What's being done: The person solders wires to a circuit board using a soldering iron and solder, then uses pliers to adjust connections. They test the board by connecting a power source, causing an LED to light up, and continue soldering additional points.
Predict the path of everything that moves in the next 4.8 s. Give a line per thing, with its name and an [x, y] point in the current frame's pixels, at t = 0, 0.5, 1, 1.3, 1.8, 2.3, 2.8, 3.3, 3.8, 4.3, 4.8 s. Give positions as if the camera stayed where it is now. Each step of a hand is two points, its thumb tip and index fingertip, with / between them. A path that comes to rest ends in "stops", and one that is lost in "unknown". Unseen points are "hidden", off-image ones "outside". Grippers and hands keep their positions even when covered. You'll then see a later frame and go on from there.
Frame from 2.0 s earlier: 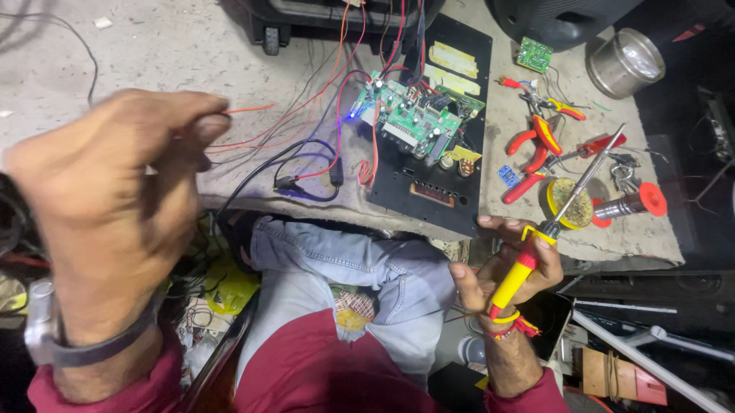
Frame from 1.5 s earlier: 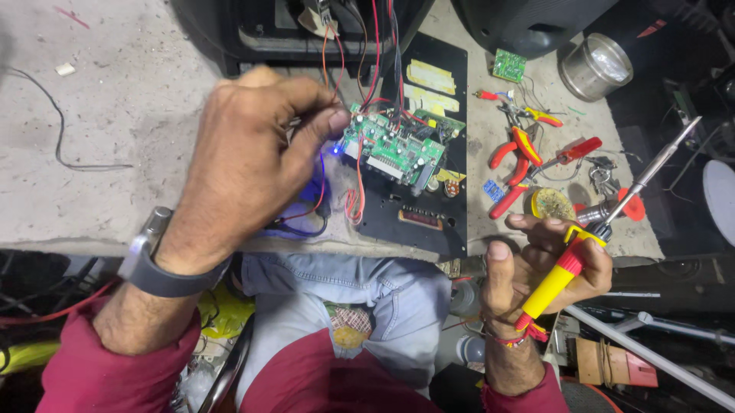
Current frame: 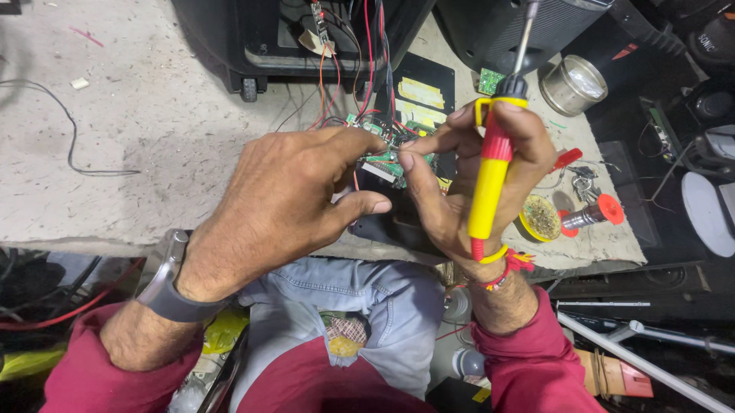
yellow and red soldering iron: [505, 115] [504, 117] [504, 149] [494, 150] [522, 187] [525, 202] [526, 216] [408, 197] [427, 209] [480, 234] [473, 257]
thin orange wire: [389, 148] [350, 150] [296, 110] [317, 109] [320, 90] [323, 113] [326, 104] [321, 113] [326, 120] [336, 127] [336, 128]
green circuit board with blue LED: [385, 155] [385, 155] [381, 151] [383, 137] [377, 134] [374, 129] [380, 134] [379, 135] [376, 133] stops
left hand: [381, 195]/[372, 153] [366, 154]/[354, 157] [333, 133]/[332, 133] [329, 130]/[318, 124] [340, 119]/[331, 133] [342, 129]/[335, 125] [343, 112]/[342, 122] [348, 127]/[345, 121] [348, 133]/[342, 123] [348, 133]/[340, 125] [345, 131]/[337, 127]
right hand: [408, 153]/[500, 116] [406, 157]/[502, 116] [411, 185]/[496, 149] [405, 189]/[484, 152] [435, 211]/[517, 190] [444, 224]/[515, 211] [432, 231]/[508, 219] [341, 221]/[392, 198] [350, 228]/[409, 204] [407, 243]/[463, 233] [457, 267]/[466, 240]

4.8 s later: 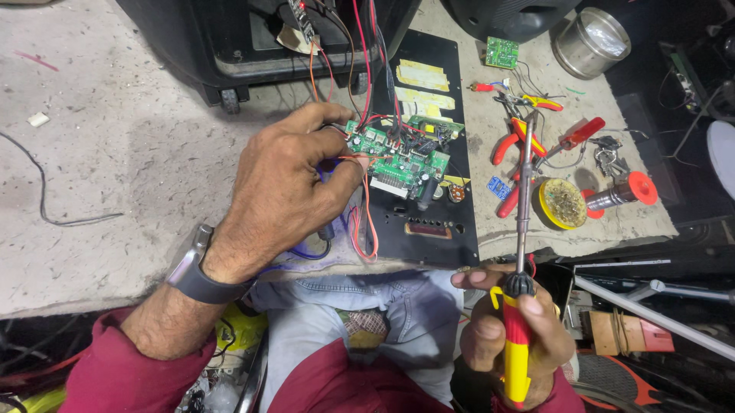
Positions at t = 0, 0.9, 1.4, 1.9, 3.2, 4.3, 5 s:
yellow and red soldering iron: [518, 289] [465, 296] [483, 309] [554, 289] [538, 189] [661, 240] [521, 202]
thin orange wire: [348, 158] [349, 169] [348, 169] [339, 164] [324, 180] [337, 175] [344, 174]
green circuit board with blue LED: [396, 159] [392, 161] [398, 164] [406, 164] [409, 185] [414, 184] [385, 170]
round yellow flux tin: [562, 203] [562, 203] [562, 203] [562, 203] [562, 203] [501, 201] [426, 173]
left hand: [360, 162]/[349, 156] [356, 172]/[346, 166] [357, 176]/[353, 166] [362, 178]/[362, 161] [359, 197]/[362, 180] [367, 192]/[368, 176] [372, 184]/[373, 173]
right hand: [500, 301]/[508, 270] [465, 322]/[491, 294] [479, 338]/[509, 307] [484, 285]/[523, 274] [439, 235]/[533, 211] [489, 250]/[652, 251] [418, 221]/[492, 225]

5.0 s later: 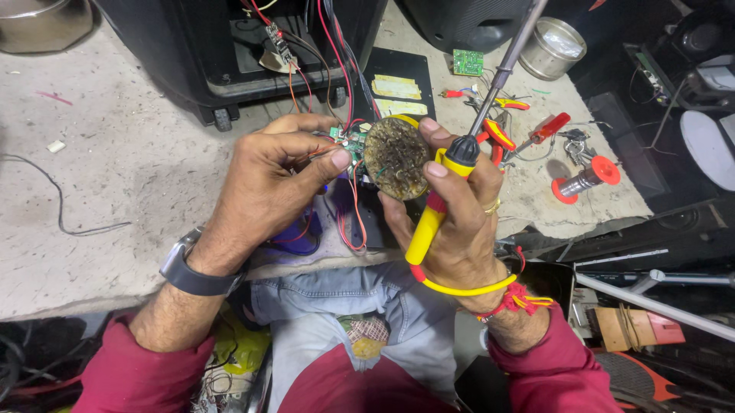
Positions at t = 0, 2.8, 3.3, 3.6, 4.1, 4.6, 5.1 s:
yellow and red soldering iron: [462, 155] [643, 289] [641, 287] [639, 287] [673, 257] [640, 249] [610, 248]
thin orange wire: [319, 154] hidden hidden hidden [353, 139] stops
green circuit board with blue LED: [351, 145] hidden hidden hidden [408, 144] [399, 143] [398, 142]
round yellow flux tin: [397, 157] [479, 147] stops
right hand: [386, 188]/[432, 168] [660, 302]/[653, 288] [657, 300]/[652, 286] [654, 303]/[650, 289] [692, 256]/[659, 246] [666, 256]/[646, 246] [631, 272]/[627, 258]

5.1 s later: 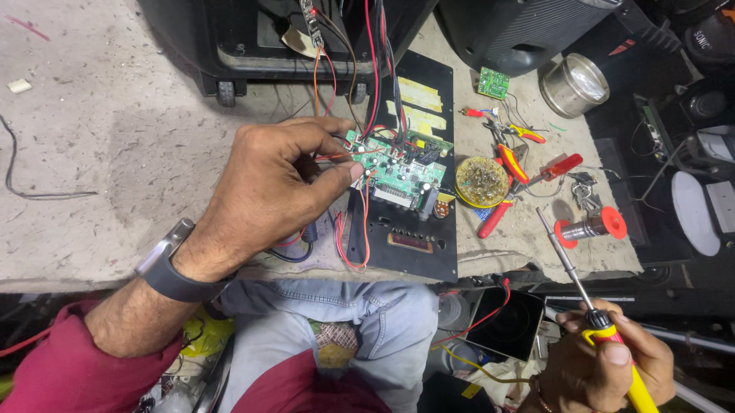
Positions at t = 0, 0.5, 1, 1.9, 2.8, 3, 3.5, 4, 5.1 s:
yellow and red soldering iron: [598, 321] [582, 320] [524, 274] [465, 277] [450, 267] [451, 261] [454, 257] [449, 256] [452, 269]
right hand: [618, 354]/[614, 335] [600, 349]/[602, 313] [543, 295]/[555, 263] [468, 286]/[485, 258] [450, 272]/[463, 246] [449, 266]/[461, 239] [454, 262]/[464, 234] [450, 261]/[457, 233] [452, 275]/[466, 247]

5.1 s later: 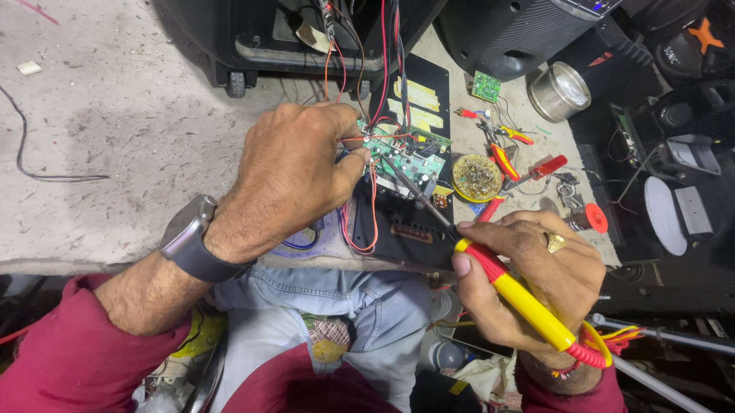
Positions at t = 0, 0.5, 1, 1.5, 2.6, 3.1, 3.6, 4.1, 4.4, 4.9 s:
yellow and red soldering iron: [463, 244] [459, 243] [466, 242] [462, 243] [481, 243] [508, 266] [529, 264] [475, 147] [478, 141] [481, 141]
thin orange wire: [355, 139] [354, 139] [355, 138] [354, 137] [350, 138] [350, 137] [348, 139] [346, 149] [347, 153] [346, 159]
left hand: [360, 153]/[351, 142] [361, 150]/[348, 142] [363, 154]/[347, 143] [361, 155]/[347, 143] [356, 155]/[342, 144] [357, 155]/[343, 144] [360, 157]/[349, 140] [364, 162]/[363, 129] [366, 154]/[359, 137] [366, 152]/[357, 143]
right hand: [462, 250]/[476, 224] [458, 246]/[468, 219] [467, 247]/[474, 220] [462, 246]/[469, 218] [481, 246]/[486, 217] [513, 274]/[526, 243] [540, 277]/[554, 250] [397, 215]/[474, 146] [402, 202]/[478, 136] [401, 201]/[480, 135]

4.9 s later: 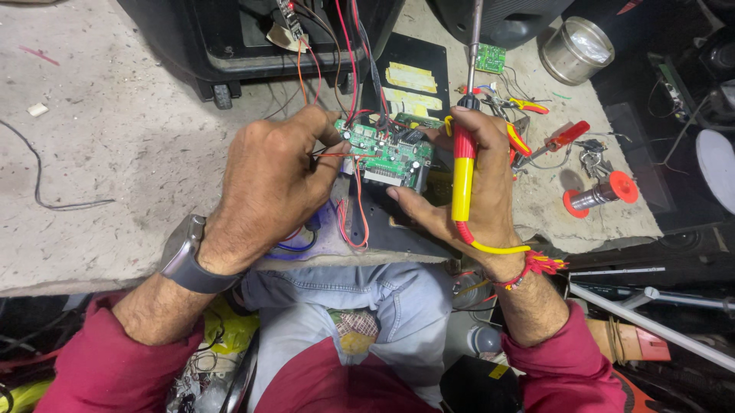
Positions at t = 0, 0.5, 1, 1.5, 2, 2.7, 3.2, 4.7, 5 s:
yellow and red soldering iron: [466, 118] [473, 124] [478, 130] [482, 141] [531, 232] [502, 233] [522, 177] [506, 137] [510, 135]
thin orange wire: [327, 155] [299, 100] [10, 117] [31, 101] [366, 254] [384, 262] [351, 233] [363, 165] [361, 186]
green circuit board with blue LED: [384, 150] [384, 153] [388, 151] [388, 156] [390, 156] [390, 156] [390, 156] [410, 159] [411, 159]
left hand: [346, 145]/[336, 137] [307, 118]/[298, 125] [72, 96]/[127, 130] outside/[22, 95] [358, 246]/[346, 220] [369, 282]/[358, 267] [387, 219]/[358, 184] [386, 144]/[380, 129] [380, 157]/[386, 133]
right hand: [393, 190]/[462, 112] [398, 195]/[470, 119] [399, 195]/[473, 127] [400, 212]/[481, 142] [416, 282]/[537, 249] [401, 267]/[510, 253] [420, 225]/[524, 178] [423, 198]/[505, 133] [426, 199]/[512, 138]

